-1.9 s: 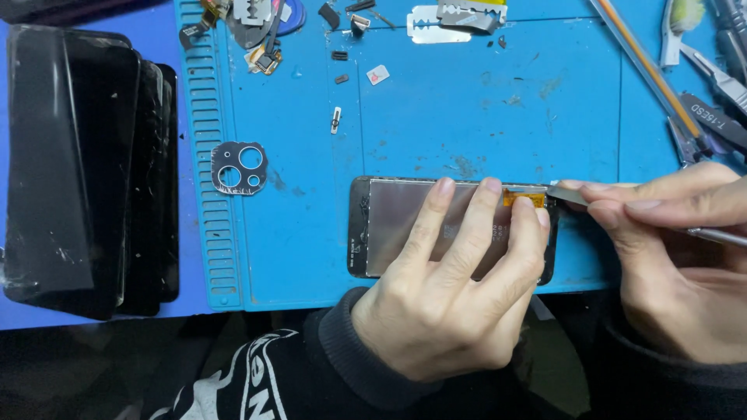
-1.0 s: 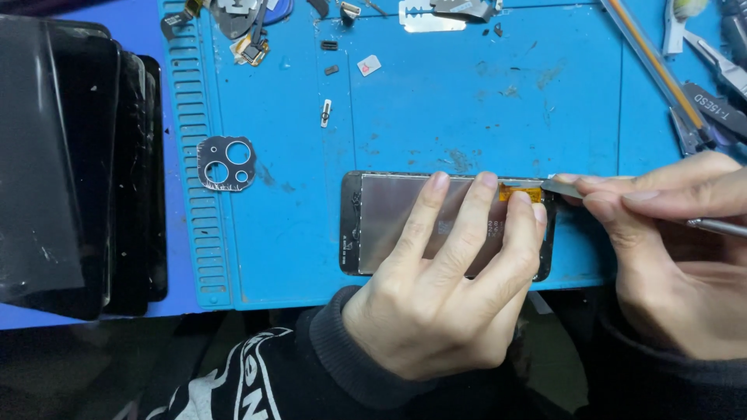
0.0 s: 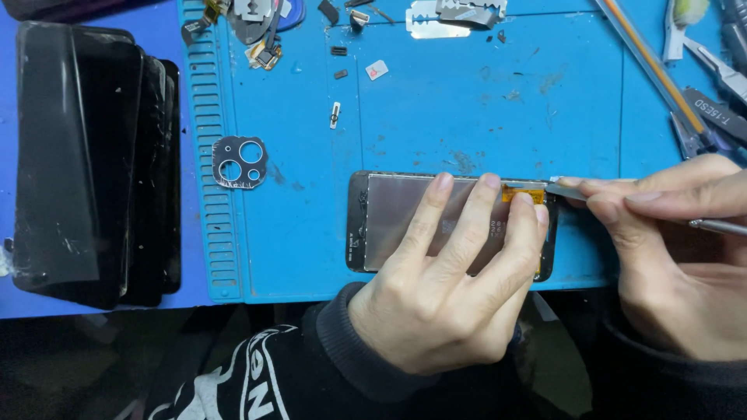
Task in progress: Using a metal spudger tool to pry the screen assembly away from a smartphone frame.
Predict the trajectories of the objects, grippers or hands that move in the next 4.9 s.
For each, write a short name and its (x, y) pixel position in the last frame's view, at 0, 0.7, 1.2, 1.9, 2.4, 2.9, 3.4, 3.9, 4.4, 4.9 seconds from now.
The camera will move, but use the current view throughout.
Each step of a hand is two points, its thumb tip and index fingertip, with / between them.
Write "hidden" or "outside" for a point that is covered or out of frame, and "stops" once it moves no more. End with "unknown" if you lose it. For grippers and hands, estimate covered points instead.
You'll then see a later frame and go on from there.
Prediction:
right hand: (602, 190)/(630, 202) (598, 182)/(636, 194) (594, 189)/(606, 208) (612, 178)/(632, 199) (600, 182)/(622, 202) (596, 188)/(606, 209) (592, 182)/(611, 209) (608, 181)/(614, 206) (593, 186)/(607, 211) (590, 185)/(606, 213)

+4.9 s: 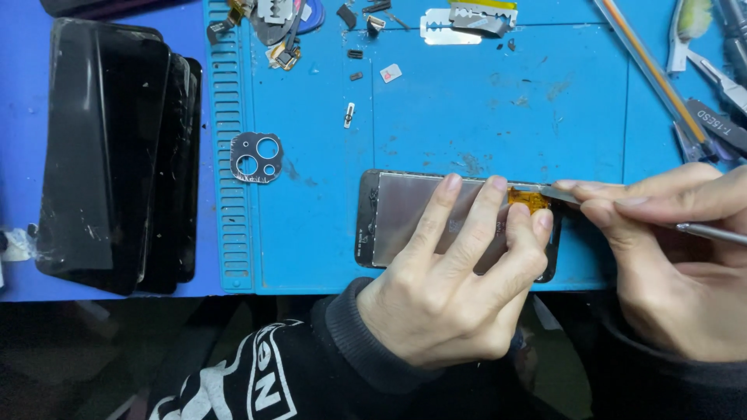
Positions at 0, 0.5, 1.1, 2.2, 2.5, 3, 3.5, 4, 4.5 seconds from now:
silver metal spudger with flat blade: (685, 228) (678, 233) (682, 228) (674, 233) (676, 228) (664, 235) (667, 233) (691, 212) (686, 213)
left hand: (528, 254)/(544, 213) (530, 249)/(540, 216) (529, 248)/(540, 215) (527, 258)/(540, 217) (524, 257)/(542, 216) (520, 258)/(537, 214) (528, 256)/(538, 219) (523, 253)/(535, 216) (517, 265)/(528, 213)
right hand: (592, 188)/(608, 215) (589, 192)/(622, 205) (591, 188)/(616, 211) (584, 197)/(628, 209) (585, 194)/(626, 213) (579, 199)/(629, 215) (583, 199)/(631, 215) (615, 179)/(642, 175) (600, 182)/(612, 191)

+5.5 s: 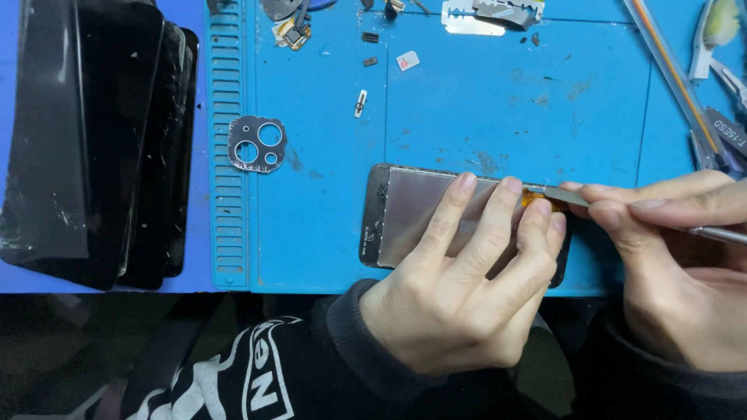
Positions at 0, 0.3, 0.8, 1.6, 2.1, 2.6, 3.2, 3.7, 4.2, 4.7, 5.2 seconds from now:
silver metal spudger with flat blade: (700, 232) (702, 232) (703, 234) (699, 235) (698, 241) (695, 236) (686, 238) (687, 238) (679, 242) (693, 237) (676, 245)
right hand: (614, 206)/(640, 218) (607, 189)/(626, 214) (606, 194)/(635, 206) (606, 200)/(647, 219) (603, 198)/(663, 220) (604, 199)/(655, 219) (598, 200)/(649, 218) (599, 199)/(637, 218) (591, 201)/(644, 222) (602, 196)/(641, 214) (585, 208)/(640, 223)

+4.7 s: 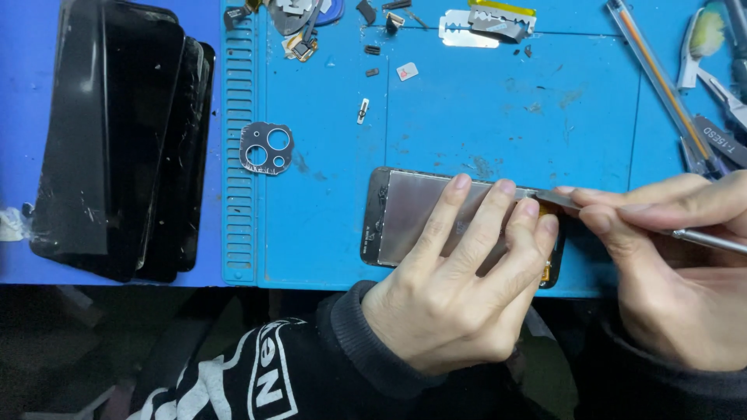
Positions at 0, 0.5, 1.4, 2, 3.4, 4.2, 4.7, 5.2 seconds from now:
silver metal spudger with flat blade: (679, 233) (662, 241) (663, 240) (657, 240) (674, 224) (655, 230) (659, 232) (665, 227)
left hand: (527, 273)/(545, 217) (523, 268)/(543, 219) (521, 268)/(537, 219) (521, 271)/(537, 219) (515, 277)/(526, 213) (510, 260)/(517, 205) (513, 267)/(517, 209) (514, 271)/(523, 212)
right hand: (593, 195)/(629, 213) (576, 206)/(628, 220) (584, 208)/(616, 223) (577, 204)/(623, 224) (578, 190)/(585, 214) (573, 191)/(574, 209) (574, 186)/(573, 206) (581, 181)/(579, 203)

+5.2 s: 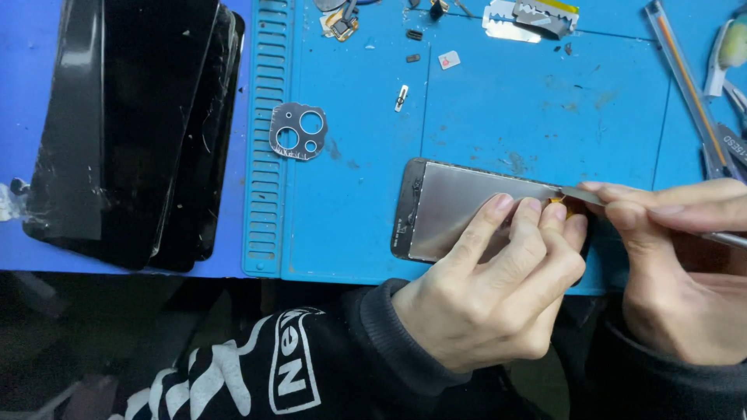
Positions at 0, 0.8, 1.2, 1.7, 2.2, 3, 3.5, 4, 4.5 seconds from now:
silver metal spudger with flat blade: (707, 234) (689, 237) (693, 240) (678, 241) (676, 238) (679, 238) (676, 238) (682, 238) (671, 241)
left hand: (557, 273)/(571, 214) (555, 272)/(566, 211) (558, 274)/(572, 215) (552, 274)/(547, 226) stops
right hand: (621, 185)/(618, 207) (603, 194)/(613, 215) (605, 192)/(616, 216) (596, 194)/(613, 222) (593, 191)/(612, 218) (596, 190)/(610, 217) (593, 193)/(607, 221) (598, 192)/(612, 217) (592, 196)/(623, 217)

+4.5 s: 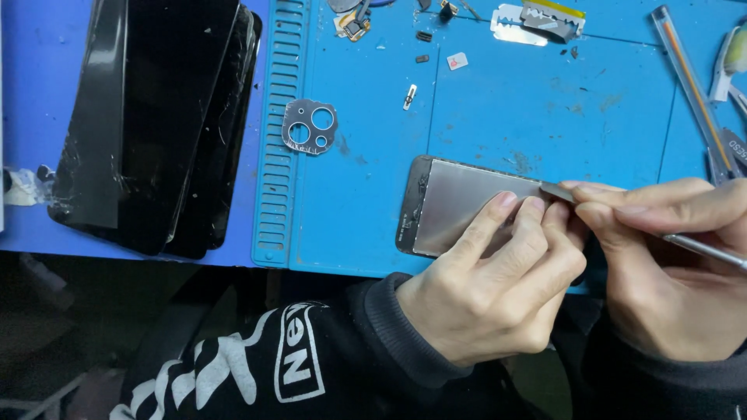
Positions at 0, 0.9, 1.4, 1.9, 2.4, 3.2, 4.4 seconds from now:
silver metal spudger with flat blade: (673, 238) (682, 236) (675, 239) (673, 235) (676, 234) (692, 236) (676, 203)
left hand: (559, 270)/(550, 221) (562, 268)/(559, 225) (558, 271)/(554, 225) (563, 271)/(557, 222) (562, 269)/(553, 227) (567, 268)/(558, 224) (555, 264)/(532, 240)
right hand: (596, 194)/(627, 215) (599, 195)/(658, 220) (595, 197)/(647, 219) (593, 195)/(645, 214) (594, 192)/(642, 217) (605, 191)/(617, 206) (584, 175)/(591, 196)

